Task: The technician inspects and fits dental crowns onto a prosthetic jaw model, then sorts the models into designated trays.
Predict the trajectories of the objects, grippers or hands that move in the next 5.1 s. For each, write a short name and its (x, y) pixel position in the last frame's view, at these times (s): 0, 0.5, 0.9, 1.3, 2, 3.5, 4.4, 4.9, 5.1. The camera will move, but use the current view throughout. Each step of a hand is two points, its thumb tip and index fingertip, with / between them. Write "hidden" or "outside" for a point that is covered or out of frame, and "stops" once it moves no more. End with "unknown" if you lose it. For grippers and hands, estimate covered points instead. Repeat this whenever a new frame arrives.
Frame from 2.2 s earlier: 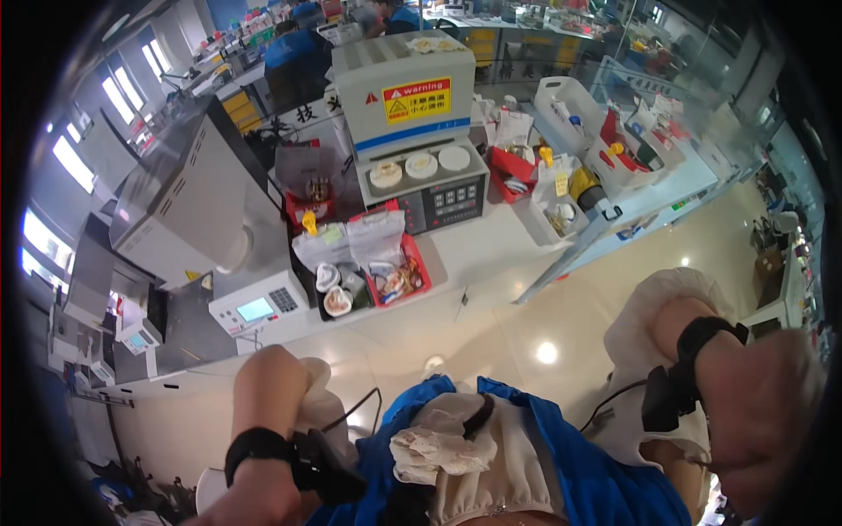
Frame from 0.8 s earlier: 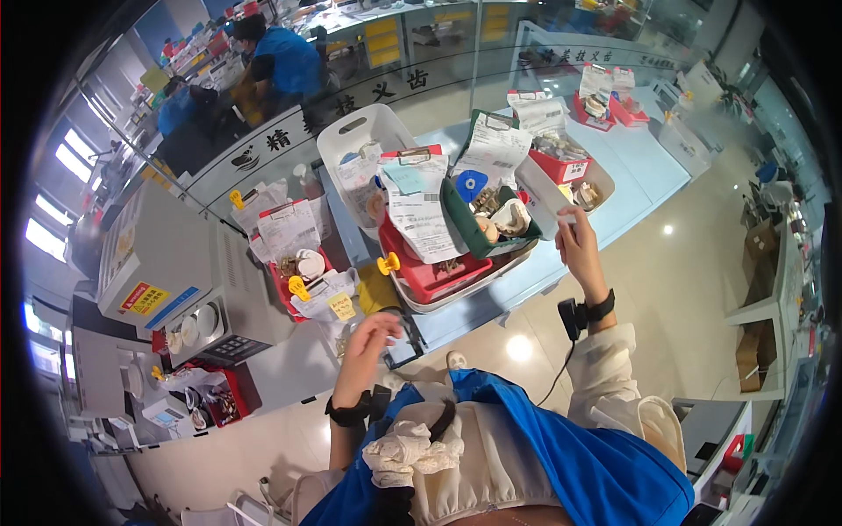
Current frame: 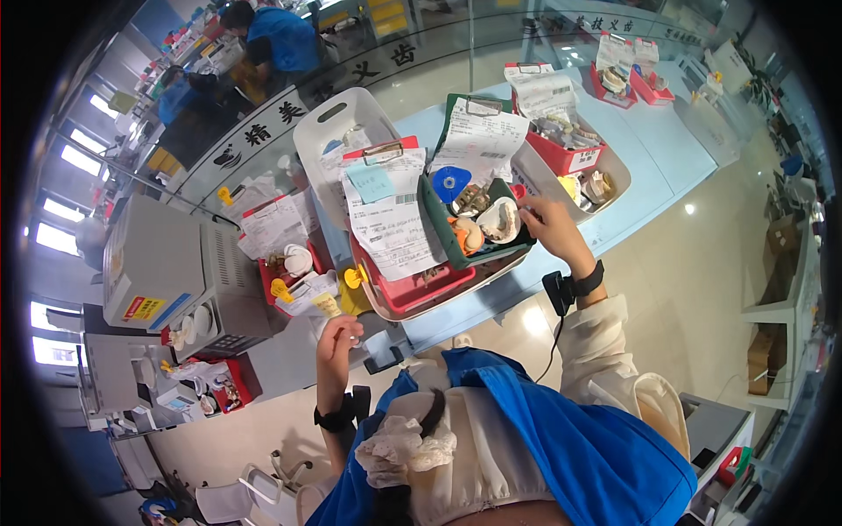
left hand: (345, 330)/(354, 320) (365, 320)/(376, 310) (366, 316)/(376, 307) (347, 323)/(357, 313) (479, 199)/(465, 188) (468, 166)/(464, 147) (232, 453)/(212, 415) (221, 438)/(213, 418) (211, 434)/(207, 417)
right hand: (525, 213)/(520, 209) (510, 237)/(522, 224) (508, 178)/(505, 175) (467, 192)/(474, 182) (470, 231)/(471, 206) (503, 229)/(502, 208) (295, 384)/(294, 379) (179, 353)/(180, 348) (174, 331)/(176, 329)

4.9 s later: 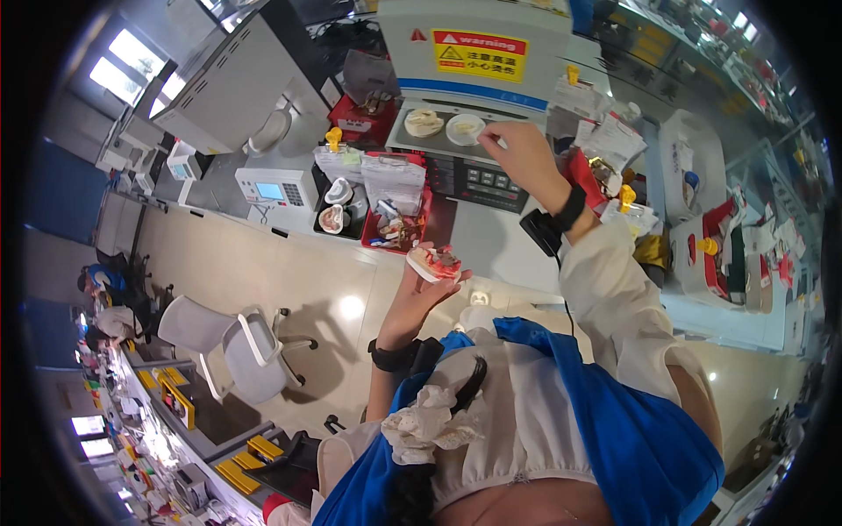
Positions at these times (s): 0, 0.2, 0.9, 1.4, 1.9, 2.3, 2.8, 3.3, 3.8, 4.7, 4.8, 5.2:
dental jaw model with red gums: (433, 263) (397, 252) (363, 199) (367, 187) (363, 134) (394, 132) (408, 136) (433, 162) (432, 114) stops
ivory dental bridge: (425, 122) (425, 122) (425, 122) (427, 116) (410, 110) (433, 118) (448, 99) (469, 100) (486, 83) (464, 101) stops
left hand: (448, 280)/(437, 246) (412, 264)/(400, 237) (365, 205)/(367, 189) (370, 191)/(377, 180) (343, 130)/(394, 117) (383, 138)/(429, 121) (409, 157)/(441, 115) (439, 196)/(456, 131) (429, 105)/(449, 89) (461, 172)/(439, 68) (465, 175)/(436, 66) (470, 173)/(435, 70)
right hand: (485, 141)/(484, 137) (448, 112)/(449, 114) (439, 117)/(444, 119) (438, 113)/(442, 115) (435, 116)/(433, 107) (466, 135)/(451, 120) (476, 108)/(474, 94) (461, 121)/(465, 112) (487, 108)/(491, 99) (481, 121)/(481, 101) stops

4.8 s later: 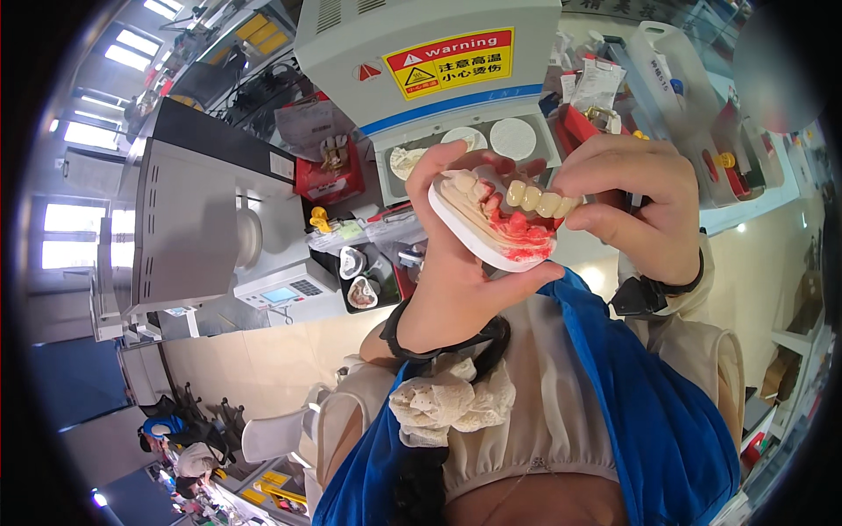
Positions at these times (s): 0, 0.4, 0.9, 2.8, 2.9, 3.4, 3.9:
dental jaw model with red gums: (492, 221) (489, 216) (484, 210) (524, 243) (529, 242) (605, 252) (603, 281)
ivory dental bridge: (541, 201) (537, 201) (521, 196) (528, 217) (533, 216) (612, 235) (609, 265)
tooth shade guide tabs: hidden hidden hidden (634, 233) (646, 219) (690, 208) (674, 242)
left hand: (562, 277)/(457, 136) (564, 272)/(458, 142) (565, 267)/(450, 150) (548, 279)/(514, 197) (552, 280)/(519, 199) (602, 280)/(611, 223) (604, 310)/(609, 246)
right hand: (567, 220)/(558, 190) (563, 219)/(557, 190) (551, 215)/(544, 189) (591, 245)/(575, 180) (609, 236)/(587, 175) (704, 201)/(691, 179) (689, 227)/(695, 218)

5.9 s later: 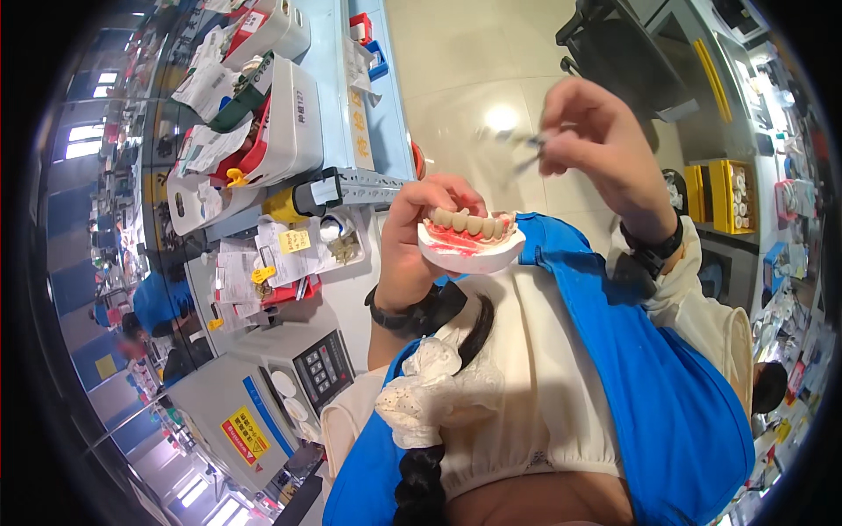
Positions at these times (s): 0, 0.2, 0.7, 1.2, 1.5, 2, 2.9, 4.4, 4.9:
dental jaw model with red gums: (470, 245) (467, 255) (500, 288) (492, 280) (493, 261) (439, 176) (280, 16) outside outside
ivory dental bridge: (468, 224) (467, 233) (507, 273) (493, 260) (493, 242) (435, 159) (276, 13) outside outside
tooth shade guide tabs: (526, 147) (545, 153) (438, 245) (432, 249) (429, 231) (362, 152) outside outside outside
left hand: (468, 259)/(441, 209) (479, 277)/(453, 223) (484, 305)/(481, 246) (499, 301)/(476, 244) (500, 283)/(471, 228) (438, 197)/(411, 150) (286, 24)/(270, 24) outside outside
right hand: (550, 143)/(550, 128) (572, 153)/(557, 134) (433, 235)/(432, 225) (428, 239)/(427, 232) (425, 223)/(424, 216) (354, 142)/(359, 141) outside outside outside

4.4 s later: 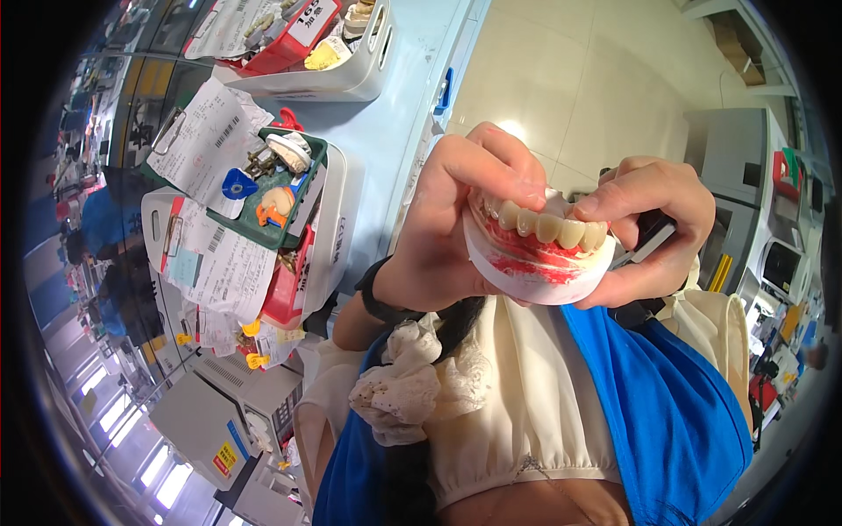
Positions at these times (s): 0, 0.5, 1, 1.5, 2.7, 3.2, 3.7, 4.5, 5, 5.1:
dental jaw model with red gums: (539, 255) (549, 252) (540, 237) (528, 239) (411, 14) (294, 202) (354, 82) stops
ivory dental bridge: (546, 227) (562, 222) (562, 204) (552, 205) (407, 2) (380, 42) (359, 79) stops
green tray with clipped order form: (257, 178) (257, 178) (257, 178) (257, 178) (257, 178) (257, 178) (251, 184) (273, 69) (334, 54) (337, 63)
tooth shade guide tabs: (651, 242) (667, 255) (650, 236) (617, 227) hidden hidden hidden hidden hidden hidden
white bin holding a red tray and dental casts: (316, 53) (316, 53) (316, 53) (316, 53) (316, 53) (316, 53) (316, 53) (370, 0) outside outside
left hand: (521, 308)/(499, 189) (558, 316)/(543, 215) (573, 283)/(560, 212) (551, 289)/(527, 223) (319, 159)/(299, 120) (263, 274)/(260, 270) (262, 242)/(262, 257) (303, 159)/(303, 170) (372, 121)/(372, 136) (374, 127)/(374, 140)
right hand: (570, 290)/(579, 209) (589, 280)/(597, 218) (587, 255)/(581, 193) (570, 247)/(538, 192) (391, 21)/outside (287, 187)/(264, 185) outside outside outside outside

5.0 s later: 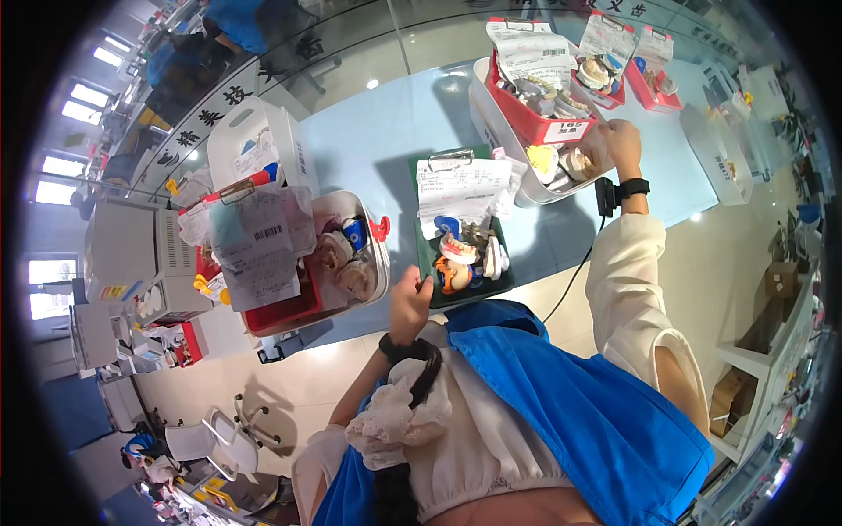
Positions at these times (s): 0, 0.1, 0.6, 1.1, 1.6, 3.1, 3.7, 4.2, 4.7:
green tray with clipped order form: (462, 241) (458, 237) (423, 223) (423, 223) (423, 223) (423, 223) (423, 223) (423, 223) hidden
order form with blue sticky note: (255, 247) (255, 247) (255, 247) (255, 247) (246, 233) (176, 297) stops
small ivory dental crown: hidden hidden hidden hidden hidden (136, 312) (136, 312) (137, 314) (126, 334)
left hand: (431, 277)/(420, 284) (428, 274)/(419, 280) (426, 288)/(423, 279) (272, 372)/(274, 362) (222, 401)/(228, 395) (145, 314)/(142, 309) (146, 312)/(145, 309) (146, 311)/(144, 308) (139, 332)/(136, 328)
right hand: (601, 128)/(606, 128) (600, 127)/(604, 128) (537, 201)/(531, 199) (351, 306)/(344, 298) (290, 254)/(268, 231) (211, 334)/(209, 324) (202, 335)/(200, 325) (204, 336)/(204, 327) (179, 351)/(175, 341)

